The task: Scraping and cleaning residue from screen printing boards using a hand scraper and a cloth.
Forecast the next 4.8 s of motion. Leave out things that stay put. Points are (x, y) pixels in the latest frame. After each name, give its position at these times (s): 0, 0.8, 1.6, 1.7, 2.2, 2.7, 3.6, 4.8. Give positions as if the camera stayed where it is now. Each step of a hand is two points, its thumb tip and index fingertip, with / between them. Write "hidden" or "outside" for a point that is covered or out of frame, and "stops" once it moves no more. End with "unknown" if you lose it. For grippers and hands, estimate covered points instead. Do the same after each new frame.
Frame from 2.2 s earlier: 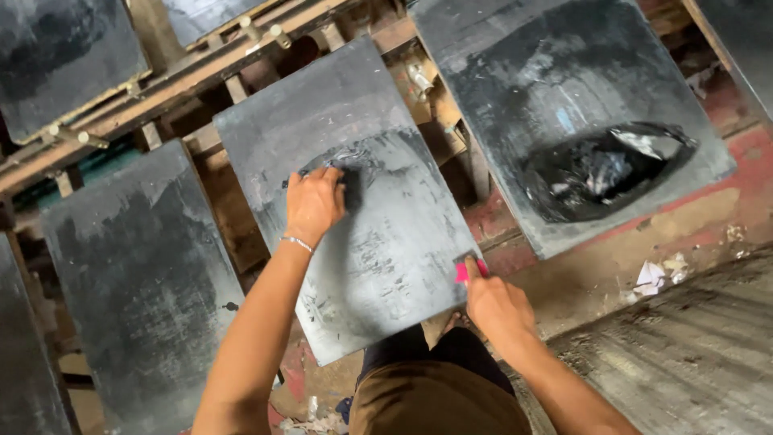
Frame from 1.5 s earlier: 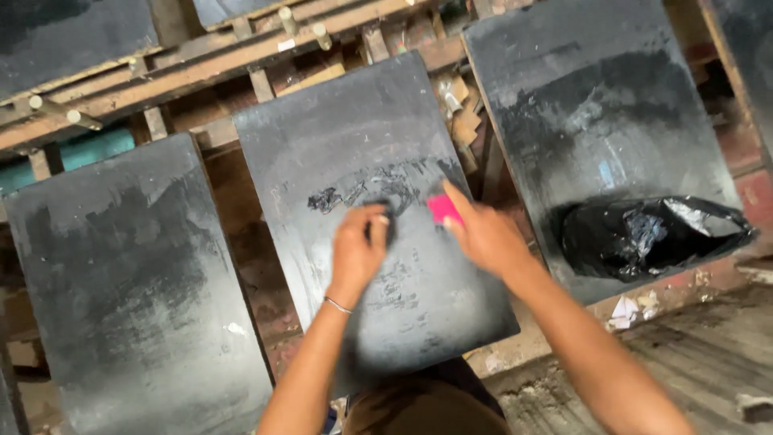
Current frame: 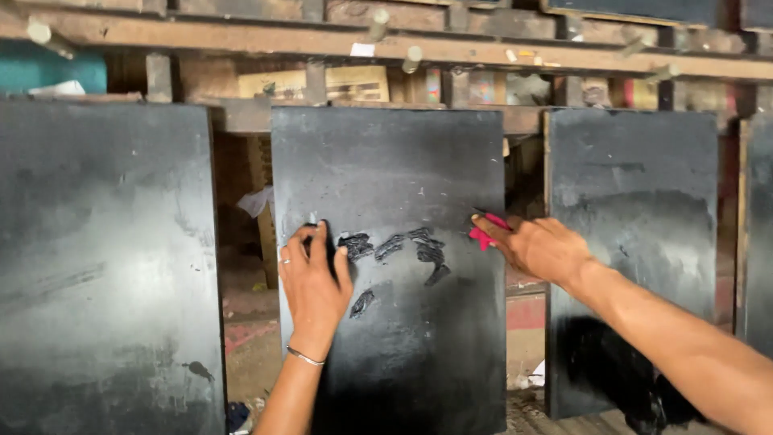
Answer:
pink-handled scraper: (486, 230) (341, 218) (493, 288) (494, 280) (479, 198) (441, 254) (489, 354) (544, 427)
dark wad of residue: (318, 239) (307, 259) (400, 302) (401, 295) (380, 292) (375, 250) (421, 249) (357, 289)
left hand: (341, 249)/(326, 228) (313, 255)/(310, 249) (427, 306)/(422, 307) (428, 304)/(426, 309) (418, 301)/(409, 311) (404, 269)/(381, 241) (454, 277)/(435, 247) (377, 301)/(371, 279)
right hand: (497, 244)/(484, 229) (358, 234)/(328, 219) (501, 304)/(497, 272) (505, 295)/(502, 268) (490, 219)/(481, 192) (461, 262)/(437, 232) (493, 377)/(490, 328) outside/(542, 399)

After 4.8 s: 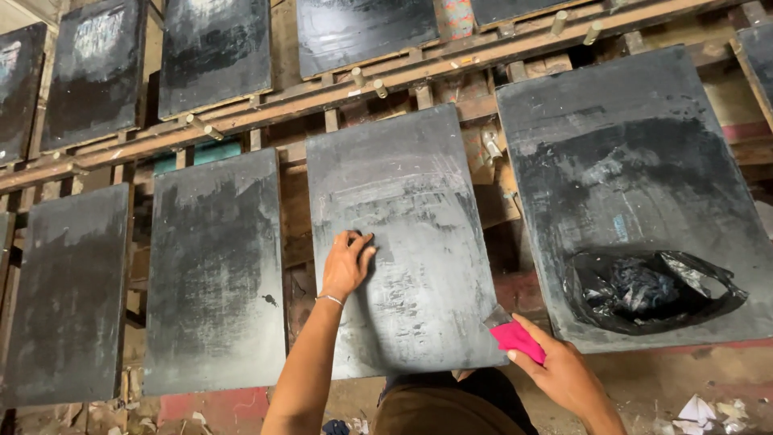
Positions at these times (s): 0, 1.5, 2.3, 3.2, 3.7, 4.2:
pink-handled scraper: (513, 336) (759, 318) (506, 337) (329, 363) (322, 358) (381, 346)
left hand: (372, 248)/(370, 235) (629, 292)/(633, 274) (491, 296)/(496, 286) (287, 374)/(294, 351) (292, 382)/(297, 364) (352, 375)/(364, 368)
right hand: (512, 353)/(515, 315) (724, 306)/(747, 307) (513, 349)/(519, 304) (324, 381)/(338, 366) (317, 373)/(328, 340) (380, 366)/(393, 333)

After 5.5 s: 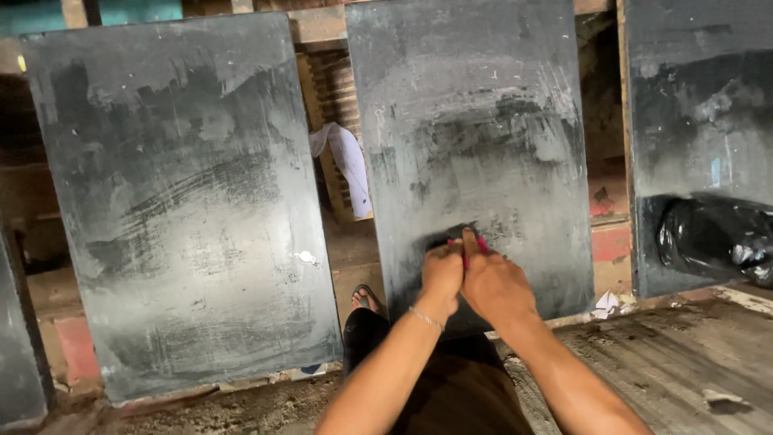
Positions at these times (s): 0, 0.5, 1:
pink-handled scraper: (473, 243) (458, 172) (510, 326)
left hand: (461, 240)/(471, 251) (452, 160)/(458, 171) (510, 291)/(508, 296)
right hand: (476, 269)/(469, 249) (455, 183)/(462, 156) (510, 346)/(539, 291)

